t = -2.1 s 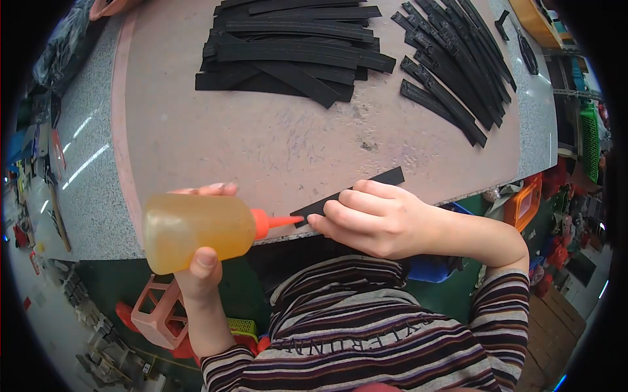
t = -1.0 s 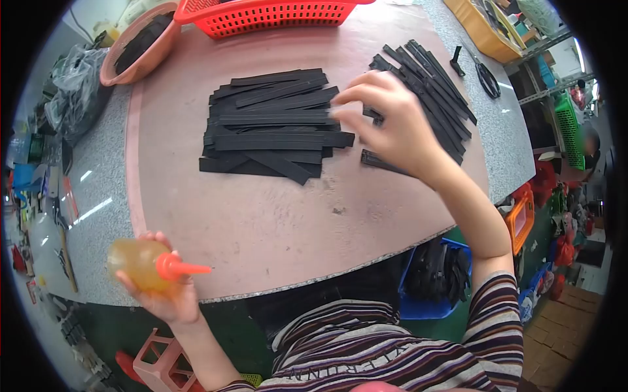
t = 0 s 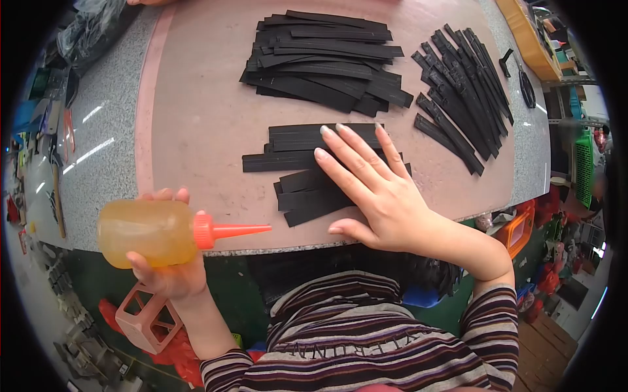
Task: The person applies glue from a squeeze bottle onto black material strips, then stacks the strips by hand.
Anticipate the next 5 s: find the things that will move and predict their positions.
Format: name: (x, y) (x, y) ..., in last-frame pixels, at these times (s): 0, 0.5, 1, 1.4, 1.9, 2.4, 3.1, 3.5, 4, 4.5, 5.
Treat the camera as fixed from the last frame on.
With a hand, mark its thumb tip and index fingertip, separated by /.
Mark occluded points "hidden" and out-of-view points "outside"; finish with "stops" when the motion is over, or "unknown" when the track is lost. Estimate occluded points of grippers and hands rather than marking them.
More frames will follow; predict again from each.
glue squeeze bottle with orange nozzle: (157, 233) (199, 233) (144, 243) (135, 241) (214, 212) (212, 214) (220, 199) (145, 216) (189, 195) (137, 197) (217, 175)
black strip: (339, 200) (335, 206) (341, 203) (464, 140) hidden hidden hidden hidden hidden hidden hidden
black strip: hidden (357, 186) (357, 186) (357, 186) (351, 191) (343, 193) (390, 172) hidden hidden hidden hidden
black strip: hidden (343, 172) (343, 172) (343, 172) (343, 172) (343, 172) (343, 172) (343, 172) (343, 172) (337, 176) (406, 165)
left hand: (127, 260)/(143, 194) (199, 251)/(184, 191) (117, 263)/(131, 204) (110, 256)/(126, 201) (207, 226)/(199, 164) (192, 229)/(191, 167) (163, 207)/(221, 157) (109, 240)/(135, 173) (177, 197)/(172, 152) (97, 218)/(125, 160) (165, 173)/(223, 139)
right hand: (330, 230)/(323, 158) (327, 252)/(320, 215) (342, 212)/(341, 197) (470, 137)/(472, 135) (355, 219)/(342, 203) (357, 222)/(346, 201) (412, 182)/(420, 177) (441, 156)/(443, 144) (339, 218)/(321, 188) (344, 181)/(342, 165) (401, 164)/(406, 154)

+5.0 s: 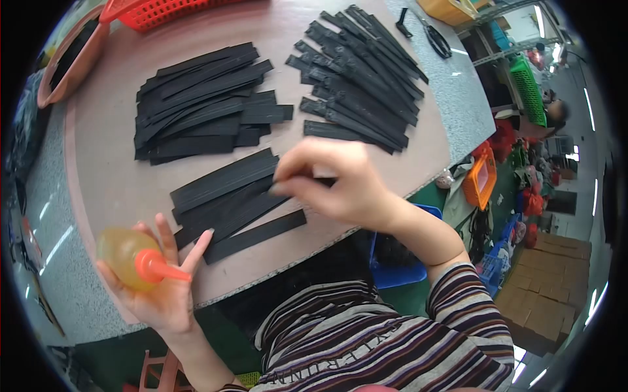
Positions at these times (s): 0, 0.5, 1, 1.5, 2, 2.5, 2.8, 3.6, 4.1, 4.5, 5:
glue squeeze bottle with orange nozzle: (132, 260) (98, 297) (133, 287) (102, 319) (99, 304) (146, 288) (144, 290) (140, 288) (131, 303) (137, 288) (103, 312)
black strip: (257, 235) (257, 235) (261, 232) (253, 238) (358, 138) hidden hidden hidden hidden hidden hidden
black strip: (250, 211) (250, 211) (250, 211) (250, 211) (250, 211) (244, 220) (242, 222) (363, 140) hidden hidden hidden
black strip: hidden hidden hidden hidden hidden hidden hidden (250, 225) (250, 225) (249, 224) (290, 198)
left hand: (99, 270)/(122, 232) (82, 317)/(84, 266) (130, 298)/(113, 254) (88, 344)/(82, 285) (81, 324)/(83, 272) (139, 302)/(125, 256) (135, 304)/(123, 257) (110, 301)/(129, 258) (120, 319)/(110, 269) (128, 301)/(119, 258) (87, 331)/(88, 282)
right hand: (284, 187)/(285, 177) (370, 113)/(378, 100) (259, 259)/(224, 249) (257, 245)/(248, 231) (373, 142)/(379, 136) (263, 255)/(241, 242) (264, 255)/(241, 241) (366, 142)/(368, 136) (269, 258)/(242, 244) (256, 261)/(229, 244) (301, 199)/(300, 185)

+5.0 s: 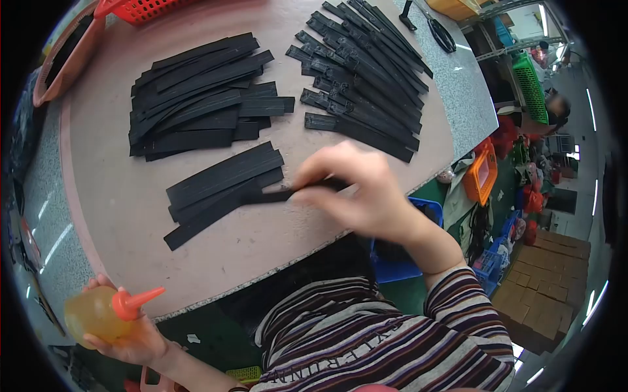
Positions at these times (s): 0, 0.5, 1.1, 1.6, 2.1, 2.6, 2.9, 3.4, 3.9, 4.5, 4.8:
glue squeeze bottle with orange nozzle: (102, 313) (106, 302) (112, 301) (116, 289) (98, 306) (98, 313) (124, 280) (130, 261) (118, 261) (106, 271) (134, 287)
black strip: (212, 215) (209, 213) (232, 246) (232, 247) (242, 266) hidden hidden hidden hidden hidden hidden
black strip: hidden hidden hidden hidden hidden (229, 242) (229, 242) (229, 242) (229, 242) (229, 242) (262, 225)
left hand: (87, 333)/(87, 282) (91, 325)/(90, 270) (96, 316)/(92, 271) (101, 297)/(96, 260) (80, 323)/(81, 276) (85, 332)/(81, 281) (105, 297)/(104, 244) (118, 267)/(113, 224) (90, 279)/(101, 232) (83, 293)/(92, 242) (124, 306)/(111, 249)
right hand: (304, 196)/(304, 181) (230, 249)/(198, 203) (243, 284)/(220, 250) (242, 278)/(216, 251) (259, 263)/(256, 255) (400, 137)/(409, 125) (264, 248)/(242, 230) (268, 244)/(242, 223) (268, 214)/(268, 204) (395, 99)/(403, 88) (268, 253)/(250, 234)

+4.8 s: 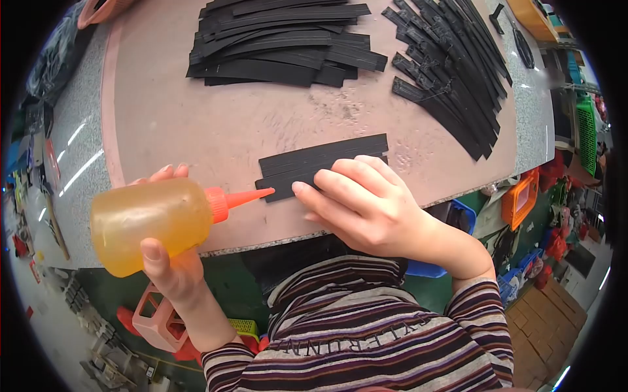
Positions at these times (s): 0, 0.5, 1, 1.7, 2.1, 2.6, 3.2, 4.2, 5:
glue squeeze bottle with orange nozzle: (157, 221) (168, 212) (176, 188) (139, 233) (162, 219) (133, 217) (184, 183) (154, 209) (117, 224)
black strip: hidden hidden hidden (316, 176) (315, 174) (308, 177) (491, 91) hidden hidden
black strip: hidden hidden hidden hidden hidden hidden (336, 187) (311, 183) (495, 72)
left hand: (140, 243)/(139, 175) (147, 223)/(152, 170) (128, 197)/(171, 152) (113, 253)/(122, 193) (146, 229)/(146, 177) (99, 237)/(121, 178) (135, 196)/(174, 147) (136, 219)/(140, 168) (91, 242)/(110, 187)
right hand: (323, 213)/(311, 187) (323, 205)/(301, 186) (325, 199)/(324, 189) (364, 173)/(356, 148) (322, 209)/(302, 185) (321, 182)/(315, 173) (494, 92)/(492, 90) (326, 211)/(292, 186) (503, 80)/(500, 78)

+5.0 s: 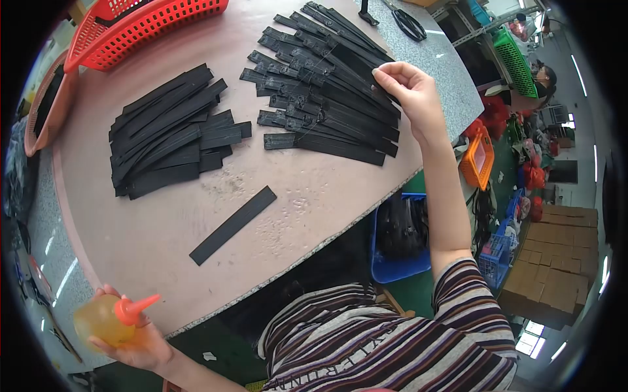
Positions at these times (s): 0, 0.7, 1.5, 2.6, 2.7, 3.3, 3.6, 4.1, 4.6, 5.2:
glue squeeze bottle with orange nozzle: (108, 320) (132, 293) (104, 312) (88, 310) stops
black strip: (234, 224) (233, 224) (289, 148) hidden hidden hidden hidden hidden hidden hidden
bunch of black strips: hidden hidden hidden (144, 122) (143, 121) (134, 112) (141, 111) stops
bunch of black strips: hidden hidden hidden hidden hidden (161, 173) (182, 211) (192, 218) stops
left hand: (93, 336)/(94, 293) (118, 303)/(113, 267) (89, 330)/(89, 287) (111, 372)/(100, 293) (121, 378)/(114, 298) (127, 353)/(139, 311) (127, 349)/(139, 314) (169, 292)/(135, 276) (163, 320)/(143, 305) (157, 327)/(142, 307)
right hand: (376, 74)/(375, 73) (245, 254)/(217, 247) (307, 149)/(310, 139) (156, 149)/(141, 134) (153, 148)/(138, 133) (144, 118)/(126, 112) (195, 277)/(155, 225) (150, 149)/(127, 144) (154, 212)/(141, 199) (150, 210)/(149, 201)

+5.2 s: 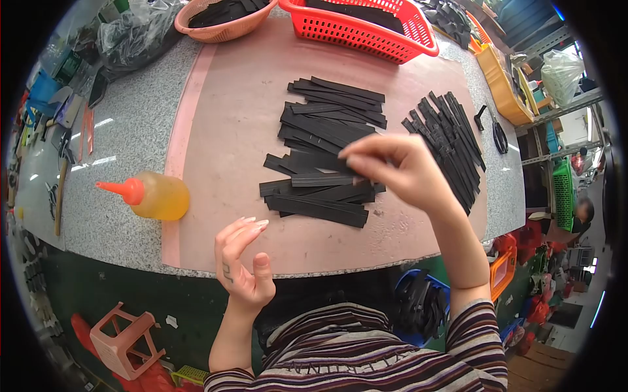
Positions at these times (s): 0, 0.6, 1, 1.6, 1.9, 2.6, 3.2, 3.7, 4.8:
glue squeeze bottle with orange nozzle: (157, 196) (157, 196) (157, 196) (209, 271) (232, 247) (228, 232) (193, 235) (271, 222) (240, 239)
black strip: hidden (342, 206) (342, 206) (352, 231) (352, 231) (352, 231) (351, 237) (448, 222) hidden
black strip: hidden hidden hidden hidden hidden hidden (314, 241) (314, 241) (339, 238)
left hand: (265, 253)/(257, 229) (259, 253)/(255, 228) (148, 235)/(193, 190) (180, 323)/(184, 221) (224, 260)/(208, 209) (216, 229)/(213, 198) (149, 238)/(188, 199) (223, 215)/(281, 195) (242, 240)/(223, 202)
right hand: (351, 163)/(345, 157) (350, 138)/(341, 121) (330, 237)/(325, 195) (329, 286)/(331, 248) (326, 279)/(328, 243) (327, 276)/(327, 243) (345, 245)/(348, 239) (434, 227)/(438, 219) (341, 259)/(333, 240)

